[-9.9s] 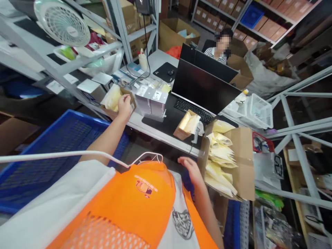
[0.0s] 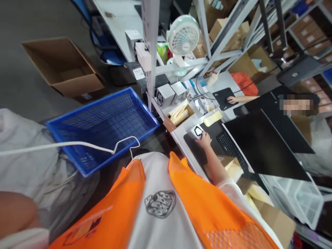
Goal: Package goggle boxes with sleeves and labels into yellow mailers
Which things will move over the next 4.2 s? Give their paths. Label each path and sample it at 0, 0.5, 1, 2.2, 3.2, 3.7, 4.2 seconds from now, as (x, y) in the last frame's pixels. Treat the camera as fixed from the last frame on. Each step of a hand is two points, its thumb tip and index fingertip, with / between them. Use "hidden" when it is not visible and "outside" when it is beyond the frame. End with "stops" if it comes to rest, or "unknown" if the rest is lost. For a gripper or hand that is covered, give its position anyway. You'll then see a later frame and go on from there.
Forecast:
goggle-print box sleeve: (196, 133) (199, 134) (188, 129) (182, 135) (209, 158) (206, 147) (215, 147)
right hand: (196, 141)/(204, 131) (196, 143)/(209, 137) (183, 149)/(201, 137) (192, 148)/(187, 144) (235, 170)/(226, 174) (208, 163)/(221, 147) (210, 171)/(229, 168)

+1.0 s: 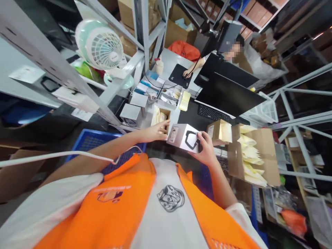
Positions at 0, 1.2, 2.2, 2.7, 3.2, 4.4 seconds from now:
goggle-print box sleeve: (184, 138) (180, 141) (210, 140) (201, 133) (209, 130) (186, 104)
silver inner box tray: hidden hidden hidden hidden (220, 141) (206, 132)
left hand: (166, 139)/(171, 124) (136, 166)/(134, 173) (198, 135)/(184, 127) (197, 127)/(176, 117) (214, 121)/(196, 103) (192, 109)/(186, 101)
right hand: (189, 151)/(195, 132) (194, 144)/(187, 142) (229, 134)/(225, 139) (209, 142)/(210, 124) (215, 145)/(224, 134) (208, 138)/(213, 129)

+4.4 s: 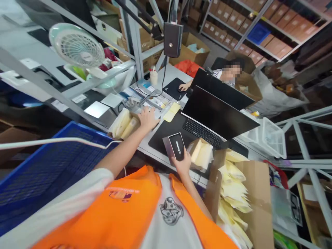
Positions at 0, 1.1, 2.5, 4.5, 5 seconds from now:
goggle-print box sleeve: (150, 112) (149, 120) stops
goggle-print box sleeve: hidden hidden (77, 124) (94, 153) (133, 154)
silver inner box tray: (174, 149) (179, 137) stops
black goggle case: (177, 147) (179, 136) stops
left hand: (160, 119)/(155, 110) (48, 142)/(54, 145) (46, 122)/(85, 115) (57, 160)/(54, 124) (104, 151)/(127, 133)
right hand: (173, 157)/(184, 148) (178, 143)/(185, 141) (112, 126)/(117, 138) (131, 169)/(141, 143) (152, 181)/(165, 171)

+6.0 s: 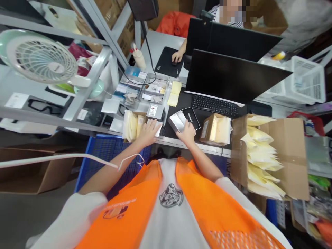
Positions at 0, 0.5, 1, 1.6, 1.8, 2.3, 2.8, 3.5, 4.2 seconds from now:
silver inner box tray: (191, 118) (191, 118) (190, 116) (187, 114) (188, 116) (190, 117) (195, 116) (192, 122) (179, 123)
black goggle case: (191, 118) (191, 118) (190, 115) (186, 112) (187, 115) (190, 116) (199, 117) (204, 120) (220, 107)
left hand: (155, 139)/(160, 125) (145, 151)/(146, 147) (155, 147)/(157, 146) (168, 145)/(171, 144) (169, 143)/(171, 142) (182, 119)/(182, 116) unknown
right hand: (179, 131)/(187, 120) (181, 125)/(185, 121) (188, 122)/(195, 118) (184, 116)/(189, 110) (185, 116)/(191, 112) (188, 118)/(195, 113) (194, 118)/(203, 116) (197, 129)/(210, 125) (217, 106)/(228, 103)

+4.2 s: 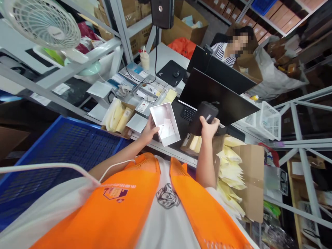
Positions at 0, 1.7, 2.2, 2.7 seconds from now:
silver inner box tray: (165, 124) (159, 144) (95, 109) (73, 116)
black goggle case: (204, 118) (175, 124) stops
small white card: (166, 130) hidden (169, 124) hidden
left hand: (160, 127)/(157, 113) (154, 145)/(157, 129) (86, 112)/(96, 103) (64, 120)/(71, 112)
right hand: (202, 117)/(211, 118) (151, 149)/(152, 150) (171, 125)/(173, 126) (163, 128)/(165, 129)

